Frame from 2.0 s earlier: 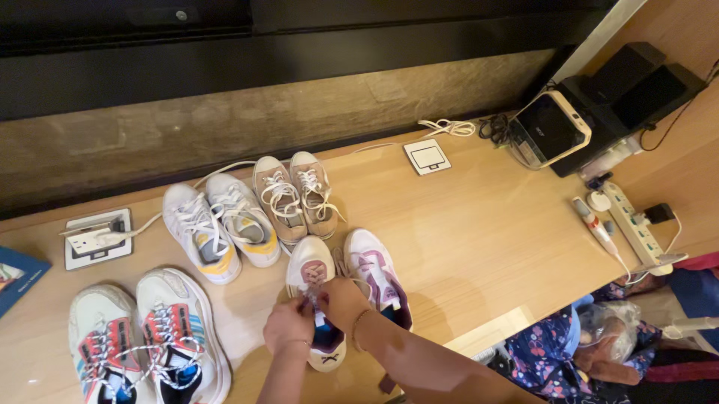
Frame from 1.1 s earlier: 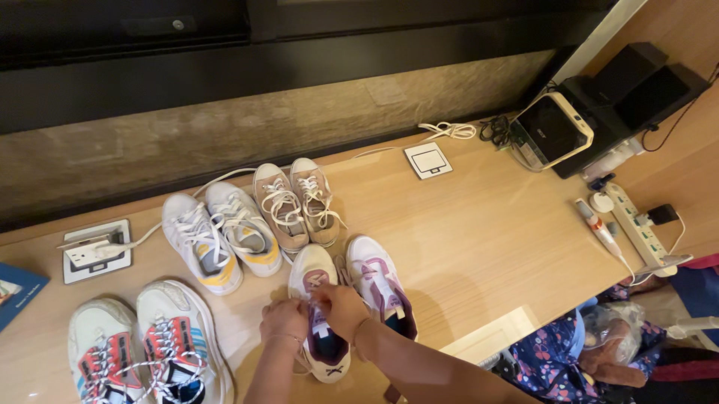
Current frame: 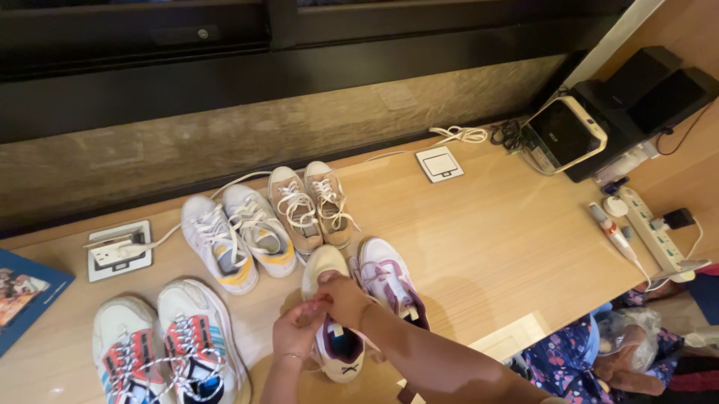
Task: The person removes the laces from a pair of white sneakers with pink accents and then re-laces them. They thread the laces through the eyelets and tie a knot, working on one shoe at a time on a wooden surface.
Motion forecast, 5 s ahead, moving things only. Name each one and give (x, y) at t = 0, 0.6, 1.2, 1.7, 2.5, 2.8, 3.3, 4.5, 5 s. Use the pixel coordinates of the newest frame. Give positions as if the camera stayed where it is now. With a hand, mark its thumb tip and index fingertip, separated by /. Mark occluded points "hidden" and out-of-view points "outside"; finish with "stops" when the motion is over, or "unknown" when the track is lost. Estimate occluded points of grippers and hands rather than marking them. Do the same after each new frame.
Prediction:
pale pink shoelace: (324, 292) (307, 280) (315, 300) (294, 303) (308, 302) (315, 300) (320, 298) (326, 299) (331, 296)
left hand: (322, 313)/(317, 305) (309, 302)/(307, 305) (306, 296)/(314, 304) (314, 314)/(320, 298) (273, 319)/(266, 318) (304, 307)/(304, 300) (324, 307)/(324, 311) (344, 306)/(341, 304) (342, 309)/(341, 304)
right hand: (315, 307)/(316, 302) (300, 244)/(292, 240) (316, 315)/(318, 311) (289, 285)/(289, 283) (330, 319)/(343, 300) (336, 317)/(340, 294) (340, 323)/(356, 314) (356, 308)/(351, 298) (354, 304)/(355, 300)

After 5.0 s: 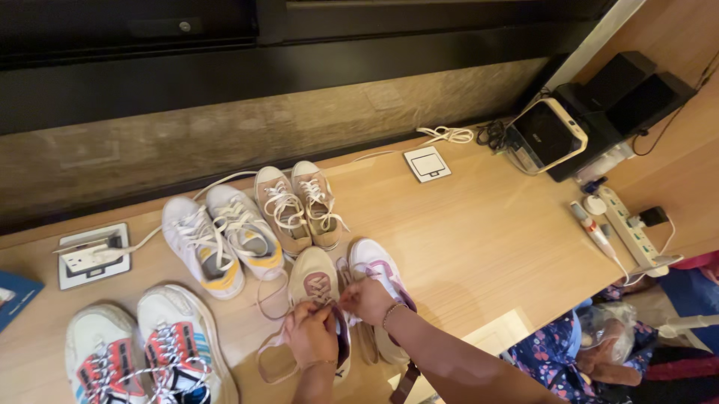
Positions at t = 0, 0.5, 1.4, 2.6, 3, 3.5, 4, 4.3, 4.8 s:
pale pink shoelace: (320, 301) (325, 302) (339, 288) (451, 270) (342, 281) (316, 300) stops
left hand: (332, 314)/(331, 309) (331, 311)/(330, 294) (335, 302)/(330, 303) (345, 309)/(334, 294) (323, 329)/(299, 308) (310, 317)/(306, 312) (310, 320)/(307, 316) (308, 306)/(303, 318) (308, 305)/(300, 309)
right hand: (344, 308)/(345, 304) (340, 299)/(344, 298) (363, 268)/(366, 260) (497, 245)/(496, 230) (343, 252)/(341, 238) (323, 318)/(325, 316) (321, 316)/(327, 294) (323, 320)/(326, 301) (320, 313)/(328, 300)

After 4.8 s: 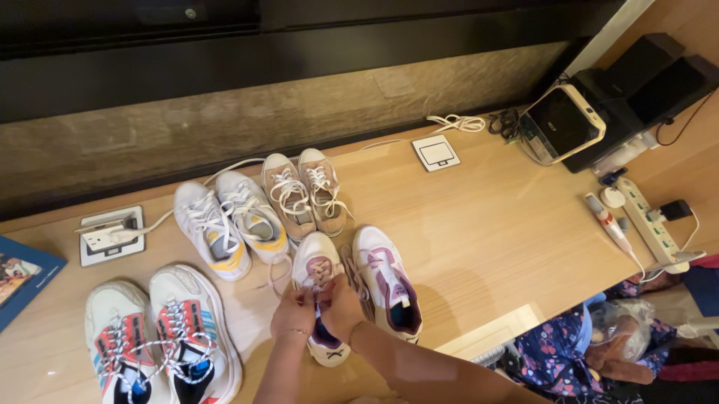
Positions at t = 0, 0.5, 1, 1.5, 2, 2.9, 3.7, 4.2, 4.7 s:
pale pink shoelace: (316, 284) (318, 285) (314, 288) (312, 281) (310, 289) (260, 281) (292, 281) (314, 284) (312, 288)
left hand: (311, 290)/(304, 295) (314, 293)/(311, 296) (297, 287)/(299, 295) (279, 291)/(290, 293) (307, 302)/(306, 293) (293, 293)/(305, 292) (300, 282)/(312, 291) (281, 215)/(290, 223) (280, 186)/(299, 193)
right hand: (322, 299)/(330, 286) (322, 299)/(336, 282) (327, 312)/(326, 286) (331, 247)/(324, 235) (309, 297)/(315, 298) (253, 245)/(235, 250) (316, 285)/(318, 280) (325, 324)/(337, 332) (325, 339)/(339, 348)

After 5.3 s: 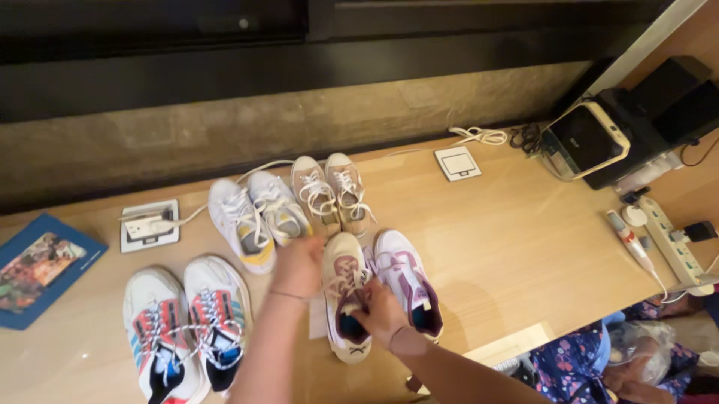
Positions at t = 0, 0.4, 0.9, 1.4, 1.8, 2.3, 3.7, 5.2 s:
pale pink shoelace: (340, 281) (335, 285) (337, 282) (338, 282) (335, 277) (343, 277) (367, 241) (341, 294)
left hand: (321, 249)/(325, 246) (343, 287)/(341, 284) (352, 294)/(352, 294) (352, 292)/(352, 294) (352, 289)/(352, 290) (354, 293)/(352, 293) (363, 295)/(337, 275) (348, 341)/(350, 340)
right hand: (355, 314)/(368, 291) (357, 305)/(366, 288) (366, 293)/(361, 291) (365, 293)/(361, 290) (367, 286)/(359, 288) (363, 287)/(359, 288) (402, 190)/(387, 197) (365, 319)/(361, 294)

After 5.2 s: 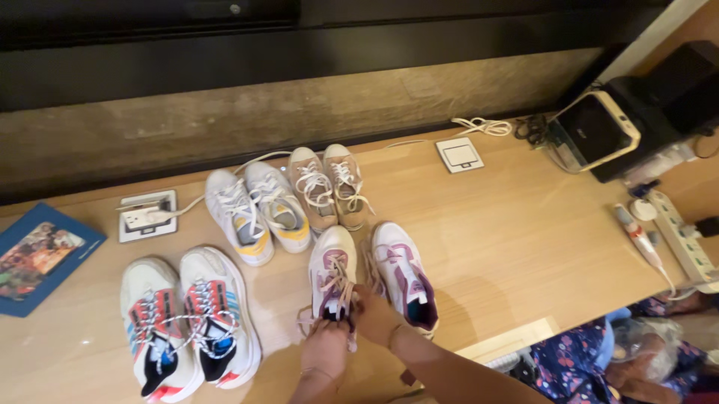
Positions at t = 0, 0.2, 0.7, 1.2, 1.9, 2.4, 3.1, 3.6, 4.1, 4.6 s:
white and pink sneaker (left shoe): (334, 288) (328, 295) (285, 320) (273, 313) (263, 303) stops
pale pink shoelace: (335, 286) (329, 292) (285, 316) (273, 306) (265, 308) stops
pale pink shoelace: (374, 278) (374, 278) (364, 295) (374, 281) (393, 239) (408, 215) (360, 239) (357, 237) (356, 234) (356, 229)
left hand: (341, 333)/(343, 332) (340, 348)/(343, 342) (306, 357)/(304, 357) (309, 360)/(293, 337) (310, 260)/(319, 263) (324, 253)/(325, 258) (375, 249)/(374, 253) (392, 254)/(385, 249) (395, 254)/(387, 251) (394, 253)/(391, 250)
right hand: (358, 312)/(355, 287) (406, 274)/(397, 251) (390, 289)/(393, 261) (380, 256)/(379, 264) (445, 226)/(444, 242) (474, 172)/(467, 170) (396, 255)/(399, 248) (402, 258)/(398, 251) stops

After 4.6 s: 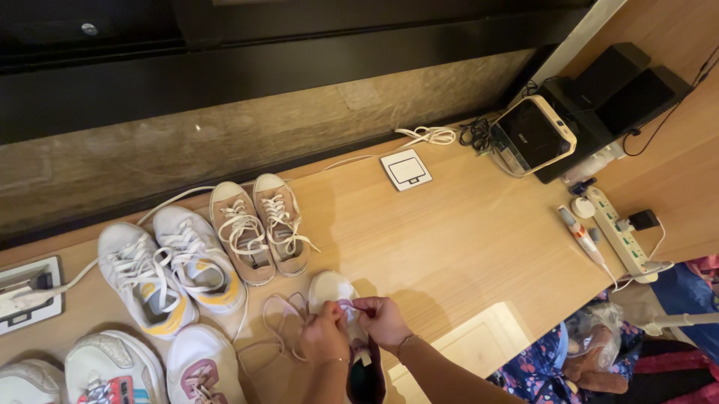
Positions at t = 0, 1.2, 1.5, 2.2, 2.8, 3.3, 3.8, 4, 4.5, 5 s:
pale pink shoelace: (286, 323) (284, 320) (285, 320) (288, 317) (283, 316) (283, 314) (280, 315) (283, 314) (348, 305) (322, 313)
left hand: (344, 315)/(340, 312) (346, 311)/(345, 311) (346, 310)/(344, 307) (345, 306)/(346, 299) (342, 305)/(343, 301) (338, 307)/(340, 300) (342, 303)/(342, 297) (346, 312)/(346, 294) (352, 305)/(346, 299) (353, 295)/(349, 295)
right hand: (358, 313)/(350, 305) (359, 313)/(353, 306) (357, 311)/(351, 304) (357, 310)/(350, 304) (356, 321)/(345, 313) (350, 315)/(345, 300) (348, 300)/(347, 299) (353, 293)/(353, 292) (406, 295)/(407, 292) (369, 307)/(377, 282)

